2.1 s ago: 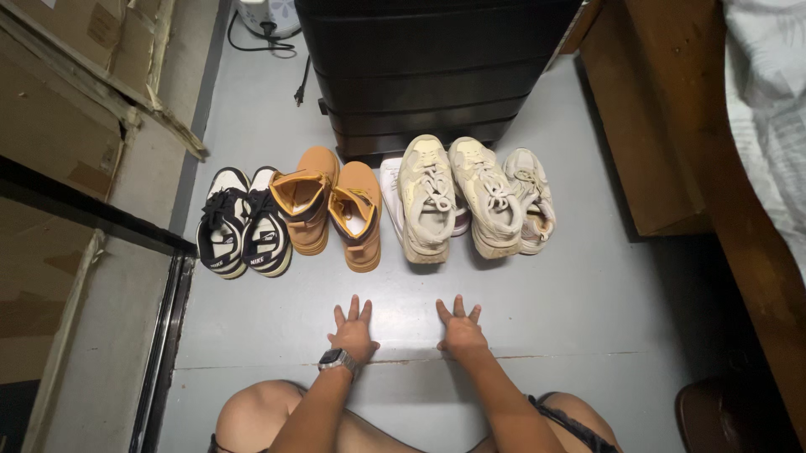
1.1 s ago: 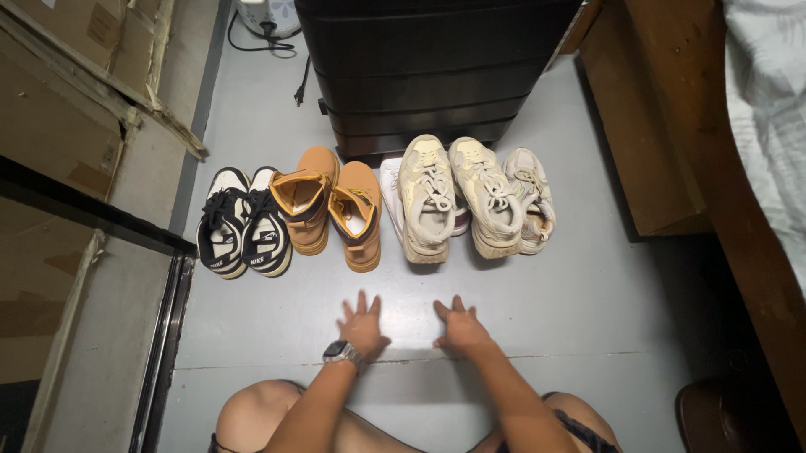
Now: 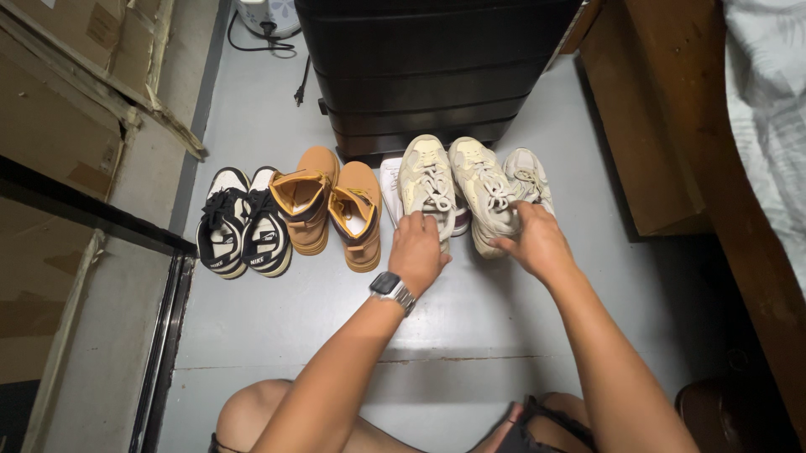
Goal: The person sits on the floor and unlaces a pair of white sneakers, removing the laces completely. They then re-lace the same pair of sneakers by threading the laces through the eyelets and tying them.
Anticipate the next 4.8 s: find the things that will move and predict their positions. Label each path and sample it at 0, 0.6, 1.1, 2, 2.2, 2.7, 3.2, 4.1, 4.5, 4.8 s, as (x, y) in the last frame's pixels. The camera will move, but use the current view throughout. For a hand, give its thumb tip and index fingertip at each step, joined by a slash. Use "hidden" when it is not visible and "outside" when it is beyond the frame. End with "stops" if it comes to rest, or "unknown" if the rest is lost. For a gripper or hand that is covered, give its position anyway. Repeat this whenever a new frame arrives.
cream sneaker: (427, 198) (424, 208) (387, 302) (381, 326) stops
cream sneaker: (485, 196) (482, 199) (444, 298) (432, 312) stops
left hand: (447, 260)/(432, 225) (435, 251)/(439, 247) (392, 371)/(399, 359) (413, 378)/(406, 351) (435, 343)/(433, 324) (433, 317)/(432, 315) (417, 286)/(421, 293) (419, 314)/(415, 298) (429, 317)/(424, 299) (446, 339)/(444, 320)
right hand: (493, 243)/(514, 205) (479, 238)/(494, 238) (435, 354)/(443, 354) (431, 356)/(440, 349) (439, 338)/(442, 320) (489, 296)/(485, 291) (507, 281)/(507, 273) (450, 319)/(444, 306) (442, 312)/(441, 312) (450, 308)/(444, 310)

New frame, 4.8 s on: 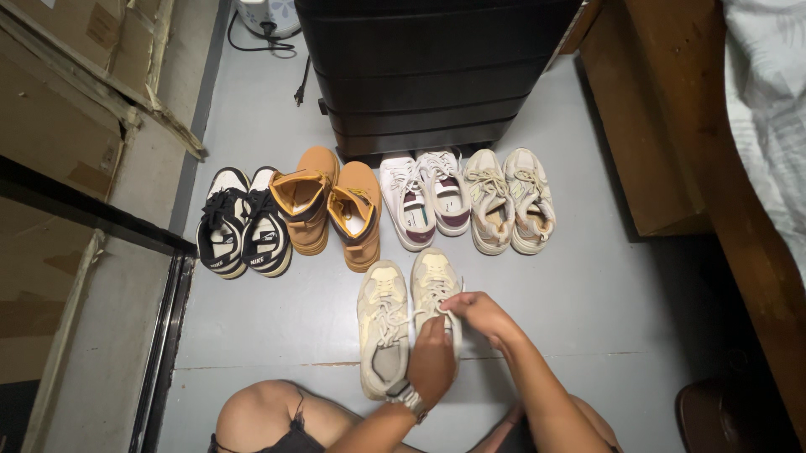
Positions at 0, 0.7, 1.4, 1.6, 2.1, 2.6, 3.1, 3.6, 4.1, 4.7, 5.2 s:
left hand: (446, 337)/(445, 317) (452, 318)/(451, 313) (414, 303)/(417, 305) (409, 291)/(412, 292) (443, 304)/(456, 313) (439, 312)/(437, 322) (416, 310)/(418, 321) (451, 327)/(451, 316) (431, 314)/(424, 324) (402, 264)/(379, 240) (427, 319)/(423, 309)
right hand: (451, 306)/(444, 308) (452, 325)/(476, 308) (457, 324)/(478, 318) (455, 321)/(468, 316) (455, 315)/(458, 318) (460, 314)/(462, 320) (458, 315)/(460, 323) (458, 320)/(461, 320) (459, 311)/(462, 321) (466, 316)/(473, 318) (439, 312)/(439, 309)

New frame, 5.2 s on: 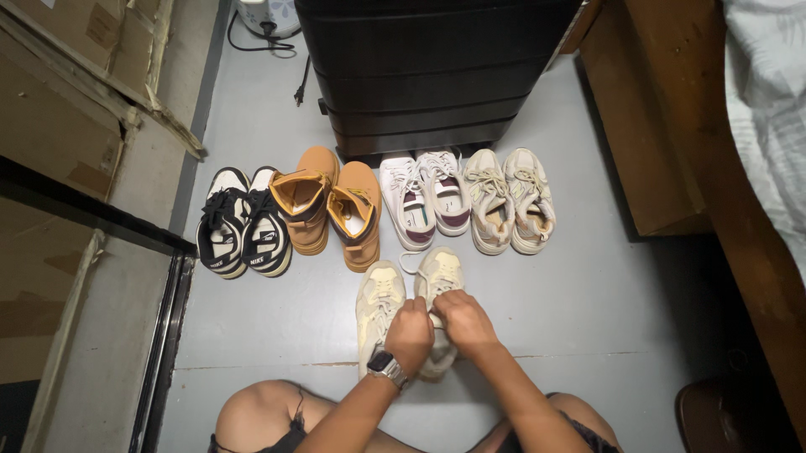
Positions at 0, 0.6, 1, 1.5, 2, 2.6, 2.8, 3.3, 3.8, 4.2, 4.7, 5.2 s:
left hand: (426, 318)/(422, 309) (433, 318)/(429, 298) (454, 342)/(443, 323) (432, 318)/(427, 312) (424, 321)/(420, 326) (417, 314)/(418, 315) (429, 321)/(430, 320) (423, 313)/(423, 315) (423, 315)/(423, 319) (425, 315)/(425, 315) (409, 307)/(412, 308) (420, 306)/(420, 309)
right hand: (438, 312)/(438, 308) (449, 309)/(458, 308) (447, 309)/(450, 310) (439, 314)/(444, 320) (468, 308)/(470, 317) (460, 349)/(455, 349) (459, 350)/(462, 344) (454, 304)/(442, 313) (505, 299)/(501, 318) (458, 314)/(462, 293) (426, 328)/(429, 331) (456, 309)/(459, 299)

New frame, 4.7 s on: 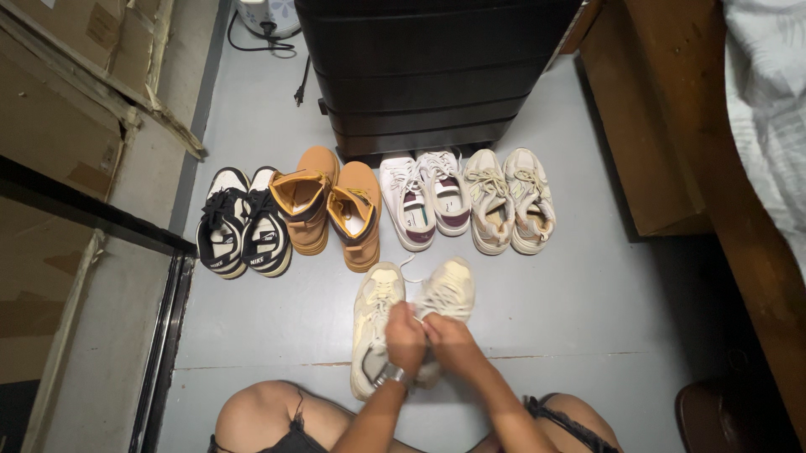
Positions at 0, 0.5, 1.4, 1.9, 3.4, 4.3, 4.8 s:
cream sneaker: (442, 315) (437, 311) (436, 280) (429, 292) (455, 328) (441, 310) (443, 308)
left hand: (409, 308)/(412, 308) (420, 307)/(420, 310) (398, 305)/(399, 264) (442, 319)/(436, 306) (447, 308)/(447, 311) (430, 290)/(425, 296) (429, 283)/(429, 285)
right hand: (426, 329)/(429, 331) (456, 310)/(459, 299) (469, 280)/(463, 293) (467, 281)/(455, 283) (474, 295)/(475, 290) (489, 225)/(484, 223) (458, 300)/(442, 281)

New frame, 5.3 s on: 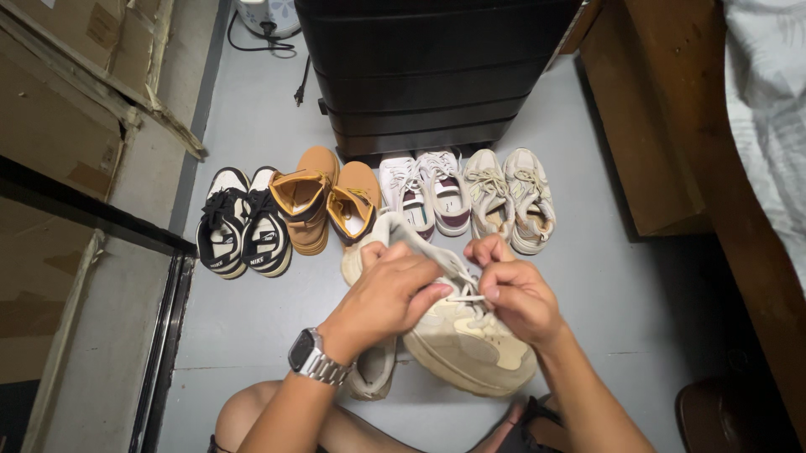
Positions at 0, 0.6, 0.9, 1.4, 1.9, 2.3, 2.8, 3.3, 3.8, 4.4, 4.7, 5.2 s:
cream sneaker: (447, 311) (428, 283) (422, 274) (452, 239) (452, 251) (451, 245) (450, 245) (404, 219) (438, 248) (439, 272) (447, 280) (447, 305)
left hand: (447, 293)/(429, 291) (454, 275)/(440, 274) (464, 299)/(455, 287) (440, 258)/(434, 218) (419, 232)/(417, 230) (427, 227)/(424, 234) (430, 254)/(429, 250) (376, 222)/(376, 217) (406, 252)/(401, 234) (443, 272)/(448, 265) (448, 286)/(450, 277) (442, 300)/(443, 290)
right hand: (486, 293)/(488, 303) (473, 295)/(479, 299) (474, 266)/(488, 278) (475, 247)/(474, 255) (476, 285)/(480, 292) (450, 264)/(456, 261) (441, 272)/(453, 258) (438, 354)/(441, 340) (450, 248)/(450, 248) (479, 255)/(494, 265) (472, 288)/(466, 278) (469, 297)/(449, 276)

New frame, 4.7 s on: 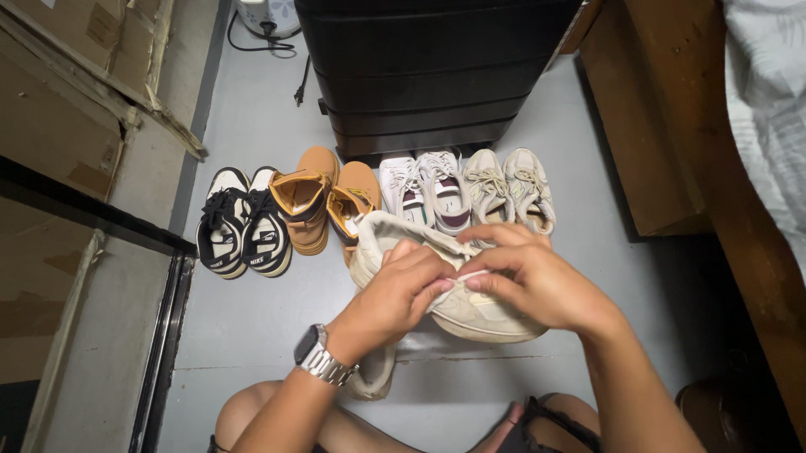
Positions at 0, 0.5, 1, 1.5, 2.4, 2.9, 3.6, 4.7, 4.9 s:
cream sneaker: (447, 281) (447, 306) (447, 308) (447, 315) (428, 287) (434, 256) (435, 245) (427, 271) (434, 274)
left hand: (449, 287)/(450, 278) (443, 300)/(444, 290) (437, 305)/(438, 299) (435, 318)/(432, 312) (419, 256)/(411, 251) (391, 239)/(397, 233) (394, 241)/(397, 233) (391, 253)/(394, 243) (409, 263)/(410, 250)
right hand: (472, 289)/(466, 278) (469, 298)/(450, 276) (514, 220)/(513, 197) (520, 204)/(514, 199) (463, 283)/(455, 286) (547, 319)/(533, 336) (452, 263)/(458, 257) (451, 276)/(456, 272) (454, 276)/(466, 264)

